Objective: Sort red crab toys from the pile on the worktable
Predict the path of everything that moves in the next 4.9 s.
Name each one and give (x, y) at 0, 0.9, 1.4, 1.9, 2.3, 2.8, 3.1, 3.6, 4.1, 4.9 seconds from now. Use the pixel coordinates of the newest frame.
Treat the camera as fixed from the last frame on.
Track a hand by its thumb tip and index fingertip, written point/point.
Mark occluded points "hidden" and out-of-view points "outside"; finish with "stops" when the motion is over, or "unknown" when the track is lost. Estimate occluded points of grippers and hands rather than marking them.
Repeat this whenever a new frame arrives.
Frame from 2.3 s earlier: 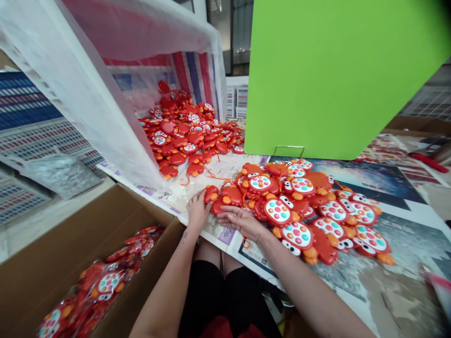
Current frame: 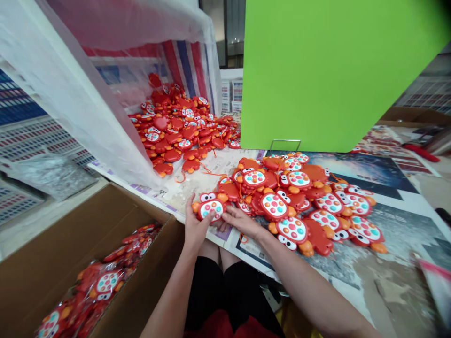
red crab toy: (211, 209) (222, 202) (222, 202) (222, 202) hidden hidden hidden hidden hidden hidden
red crab toy: (190, 166) (190, 166) (192, 159) (209, 165) (214, 192) (221, 210) (219, 212) (218, 212) (223, 196) (235, 191)
right hand: (222, 216)/(216, 219) (220, 219)/(216, 218) (221, 217)/(216, 216) (221, 217)/(216, 215) (225, 210)/(217, 204) (224, 211)/(218, 211) (223, 213)/(217, 215) (230, 206)/(218, 218) (227, 208)/(214, 213) (226, 206)/(214, 213)

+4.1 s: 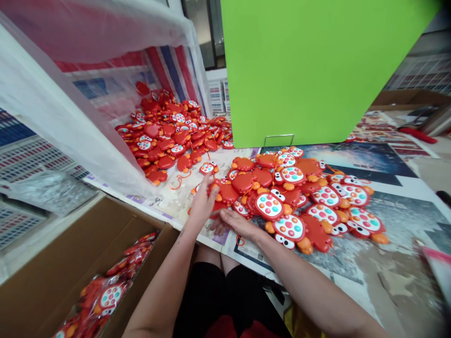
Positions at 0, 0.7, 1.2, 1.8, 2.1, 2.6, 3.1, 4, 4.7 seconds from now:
red crab toy: (216, 200) (229, 193) (229, 193) hidden hidden hidden hidden hidden hidden
red crab toy: hidden (184, 162) (183, 162) (211, 209) (213, 209) (213, 212) (229, 189) (209, 186) (209, 186)
red crab toy: hidden hidden hidden (196, 158) (196, 158) (196, 158) (196, 158) hidden (215, 218)
left hand: (216, 188)/(213, 176) (196, 168)/(183, 156) (188, 164)/(184, 159) (207, 199)/(208, 192) (218, 218)/(208, 188) (209, 204)/(208, 193) (212, 182)/(209, 170) unknown
right hand: (220, 212)/(209, 219) (219, 210)/(209, 218) (219, 210)/(211, 218) (221, 209)/(213, 214) (223, 209)/(215, 213) (218, 216)/(213, 223) (231, 200)/(221, 199) (225, 206)/(213, 200) (220, 220)/(210, 217)

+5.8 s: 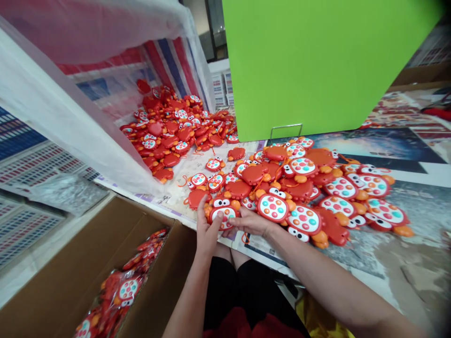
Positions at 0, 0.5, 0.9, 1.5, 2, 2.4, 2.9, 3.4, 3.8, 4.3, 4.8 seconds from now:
red crab toy: (225, 216) (253, 192) stops
red crab toy: (163, 175) (163, 175) (181, 180) (201, 186) (224, 208) (223, 198) (233, 188) stops
red crab toy: hidden hidden hidden hidden hidden hidden hidden (160, 171) (167, 175) (173, 174) (187, 164)
left hand: (221, 211)/(204, 196) (202, 178)/(195, 166) unknown
right hand: (228, 223)/(219, 216) (237, 204)/(224, 204) (231, 212)/(220, 209) (231, 209)/(219, 200) (230, 205)/(223, 205) (232, 206)/(222, 202) (229, 211)/(219, 204) (228, 211)/(217, 206) stops

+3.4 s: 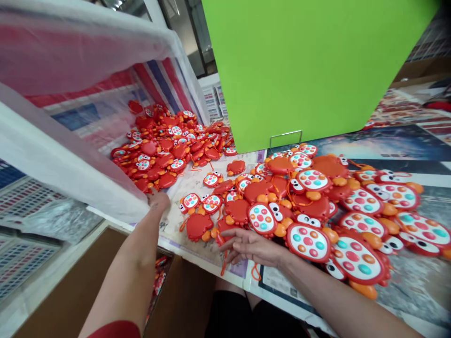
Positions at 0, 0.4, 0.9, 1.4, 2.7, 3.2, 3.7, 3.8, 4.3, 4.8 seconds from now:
red crab toy: (156, 194) (164, 198) (171, 197) (184, 183) (203, 223) stops
red crab toy: hidden hidden (186, 183) hidden hidden (200, 189) (227, 236) (229, 228) (231, 214) (220, 195)
left hand: (171, 196)/(166, 193) (169, 206)/(171, 203) (180, 214)/(180, 214) (182, 193)/(180, 188) unknown
right hand: (236, 246)/(222, 236) (235, 248)/(223, 236) (234, 249)/(223, 238) (234, 249)/(222, 239) (235, 249)/(222, 240) (236, 245)/(223, 234) (236, 236)/(230, 239) (237, 231)/(232, 233) (242, 227)/(233, 229) (237, 241)/(224, 233)

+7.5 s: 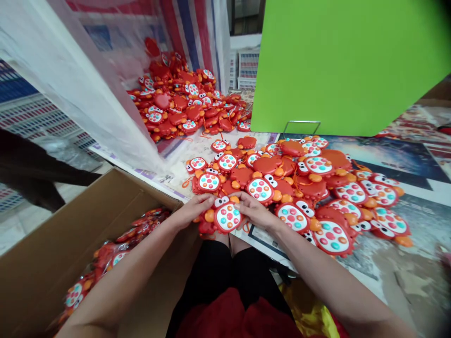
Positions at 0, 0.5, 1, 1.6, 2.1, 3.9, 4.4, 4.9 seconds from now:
red crab toy: (228, 216) (228, 206) (261, 156) (263, 167) (263, 167) hidden hidden hidden
red crab toy: (206, 226) (214, 227) (219, 206) (223, 214) (224, 213) hidden hidden (227, 222)
left hand: (219, 203)/(221, 205) (228, 216)/(225, 204) (220, 202)/(219, 191) (222, 205)/(221, 205) (230, 221)/(215, 184) unknown
right hand: (234, 206)/(230, 199) (235, 205)/(232, 191) (254, 188)/(244, 177) (229, 212)/(233, 212) (231, 210)/(226, 196) unknown

